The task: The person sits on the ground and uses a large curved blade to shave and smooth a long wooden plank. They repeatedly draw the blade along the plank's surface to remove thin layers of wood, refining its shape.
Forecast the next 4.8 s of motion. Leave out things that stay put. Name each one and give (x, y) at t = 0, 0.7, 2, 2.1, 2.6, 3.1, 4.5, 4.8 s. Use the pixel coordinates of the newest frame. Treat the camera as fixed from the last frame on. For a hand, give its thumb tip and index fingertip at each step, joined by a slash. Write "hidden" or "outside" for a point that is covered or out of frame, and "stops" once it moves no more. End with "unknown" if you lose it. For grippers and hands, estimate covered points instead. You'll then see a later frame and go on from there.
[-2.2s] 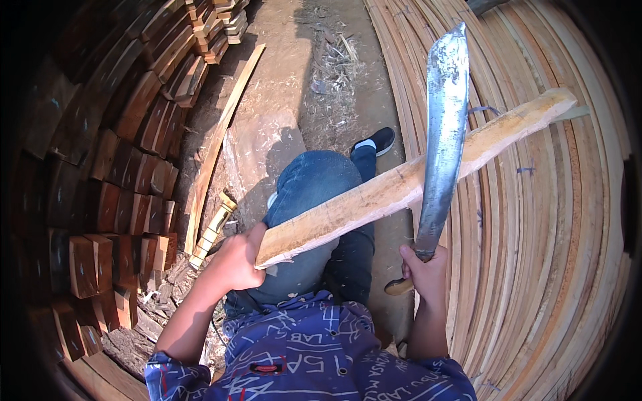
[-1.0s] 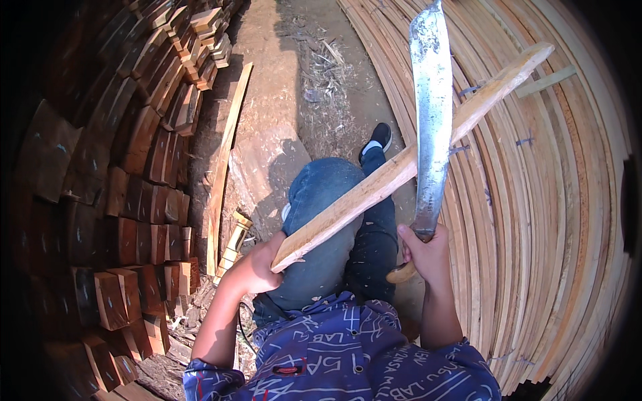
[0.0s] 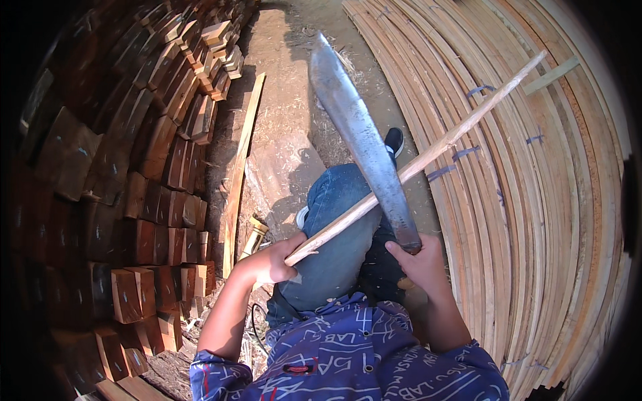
rough pale wooden plank: (416, 165) (427, 170) (426, 169) (422, 174) (422, 175) (418, 179) (417, 165) (412, 174)
machete with wooden handle: (376, 165) (410, 160) (406, 169) (445, 166) (445, 175) (437, 172) (437, 152) (428, 159)
right hand: (388, 244)/(396, 250) (389, 244)/(395, 245) (408, 253)/(414, 246) (413, 249)/(419, 245) (418, 251)/(427, 249) (413, 252)/(422, 248) (424, 239)/(432, 239) (419, 248)/(424, 243)

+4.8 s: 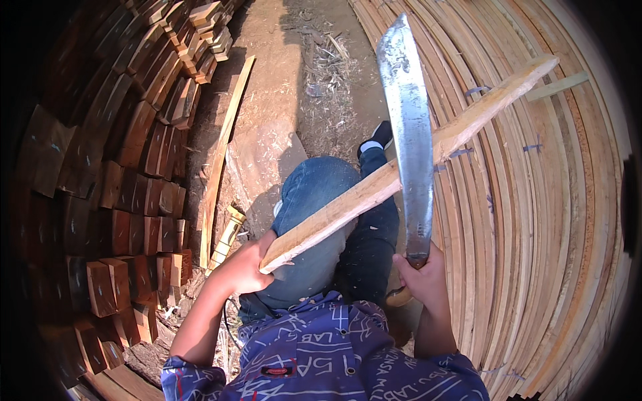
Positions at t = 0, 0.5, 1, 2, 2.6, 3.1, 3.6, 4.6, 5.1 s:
rough pale wooden plank: (396, 174) (412, 164) (388, 173) (411, 164) (408, 171) (391, 187) (404, 178) stops
machete with wooden handle: (415, 160) (441, 152) (407, 163) (455, 142) (441, 147) (408, 154) (370, 174) (302, 220) (361, 181)
right hand: (396, 256)/(403, 251) (403, 245)/(412, 241) (394, 256)/(402, 253) (411, 242)/(418, 234) (405, 243)/(416, 239) (390, 257)/(397, 248) (376, 266)/(384, 257) (361, 284)/(368, 275) (374, 267)/(385, 259)

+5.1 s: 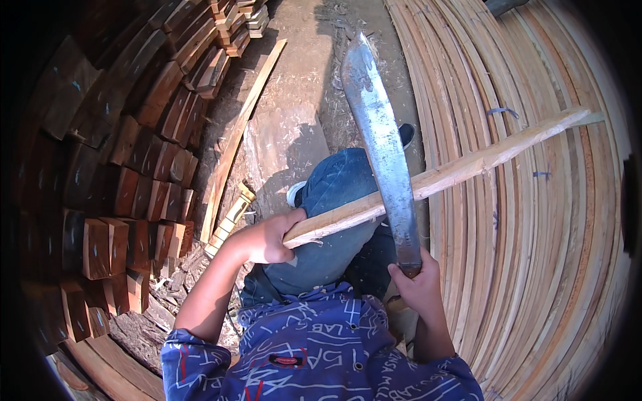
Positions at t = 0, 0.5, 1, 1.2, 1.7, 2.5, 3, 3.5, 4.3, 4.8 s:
rough pale wooden plank: (429, 182) (445, 173) (425, 182) (430, 186) (426, 175) (426, 180) (416, 170) (439, 143) (412, 124) (390, 153)
machete with wooden handle: (391, 175) (426, 163) (448, 172) (375, 191) (397, 183) (348, 202) (320, 213) (370, 178) (384, 168) (363, 197)
left hand: (292, 259)/(304, 232) (292, 258)/(303, 232) (290, 259)/(303, 231) (291, 261)/(301, 234) (287, 260)/(300, 236) (288, 261)/(300, 237) (277, 255)/(289, 234) (299, 234)/(301, 208) (261, 244)/(251, 195) (261, 273)/(247, 256)
right hand: (392, 261)/(402, 254) (402, 259)/(410, 252) (403, 265)/(409, 259) (402, 272)/(408, 267) (403, 276)/(408, 268) (381, 291)/(389, 288) (364, 296)/(371, 291) (411, 261)/(422, 247) (429, 195)/(439, 188) (415, 227)/(420, 225)

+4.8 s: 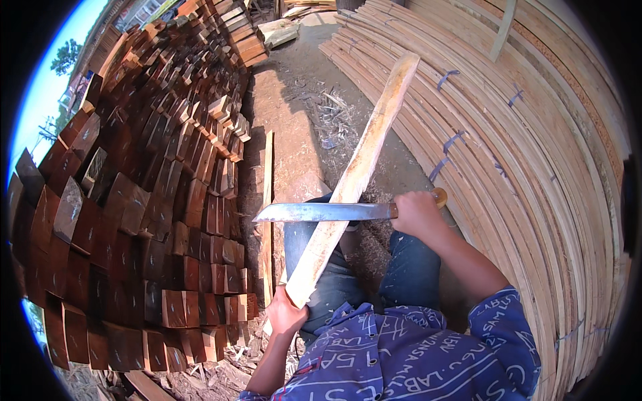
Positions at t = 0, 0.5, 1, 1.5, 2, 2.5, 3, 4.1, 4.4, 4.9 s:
rough pale wooden plank: (358, 172) (355, 185) (312, 184) (305, 178) (299, 182) (305, 167) (298, 177) (312, 175) (306, 183) (307, 184)
machete with wooden handle: (346, 212) (326, 215) (280, 227) (300, 246) (306, 198) (316, 181) (308, 222) (313, 185) (304, 233) (303, 215)
left hand: (302, 298)/(287, 288) (308, 283)/(294, 271) (295, 298)/(278, 286) (297, 291)/(287, 283) (299, 292)/(286, 286) (300, 285)/(286, 277) (299, 292)/(284, 285) (298, 291)/(286, 281) stops
right hand: (399, 213)/(404, 210) (369, 221)/(373, 217) (327, 231)/(332, 227) (341, 229)/(344, 224) (352, 211)/(359, 208) (358, 174)/(364, 170) (344, 209)/(348, 204) (360, 203)/(365, 199) (344, 214)/(349, 208) (350, 225)/(354, 219)

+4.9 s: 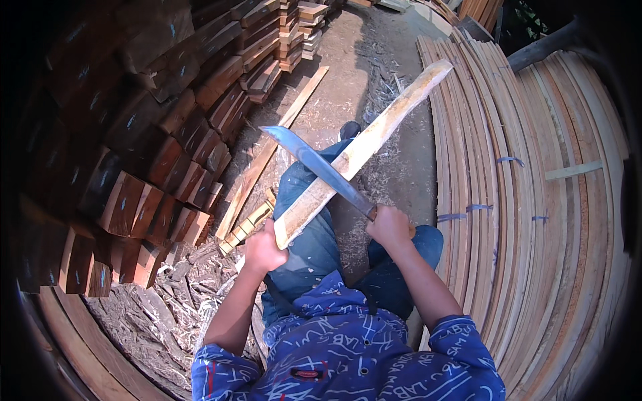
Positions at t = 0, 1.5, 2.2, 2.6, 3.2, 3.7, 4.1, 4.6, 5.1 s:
rough pale wooden plank: (359, 151) (345, 172) (348, 170) (351, 166) (352, 163) (355, 161) (372, 145) (370, 150) (361, 157)
machete with wooden handle: (331, 176) (368, 182) (373, 180) (381, 178) (394, 176) (382, 184) (356, 172) (368, 188) (389, 182)
right hand: (373, 219)/(378, 216) (367, 237)/(370, 239) (381, 233)/(386, 233) (377, 233)/(382, 236) (389, 238)/(394, 239) (377, 244)/(379, 244) (367, 234)/(370, 232) (379, 241)/(382, 242) (388, 235)/(391, 238)

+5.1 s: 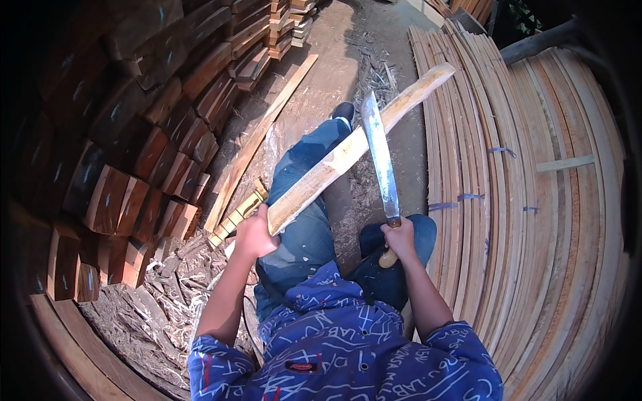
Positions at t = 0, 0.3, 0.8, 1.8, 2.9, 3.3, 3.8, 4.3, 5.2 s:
rough pale wooden plank: (355, 144) (366, 135) (359, 144) (362, 144) (368, 136) (355, 144) (359, 147) (364, 140) (370, 133)
machete with wooden handle: (383, 170) (369, 175) (351, 179) (353, 183) (354, 194) (366, 186) (385, 170) (351, 154) (360, 153)
right hand: (382, 225)/(386, 227) (378, 231)/(382, 233) (372, 237)/(375, 234) (358, 239)/(361, 239) (345, 241)/(348, 243) (354, 234)/(356, 236) (364, 220)/(366, 226) (359, 212)/(363, 211) (353, 213)/(356, 211)

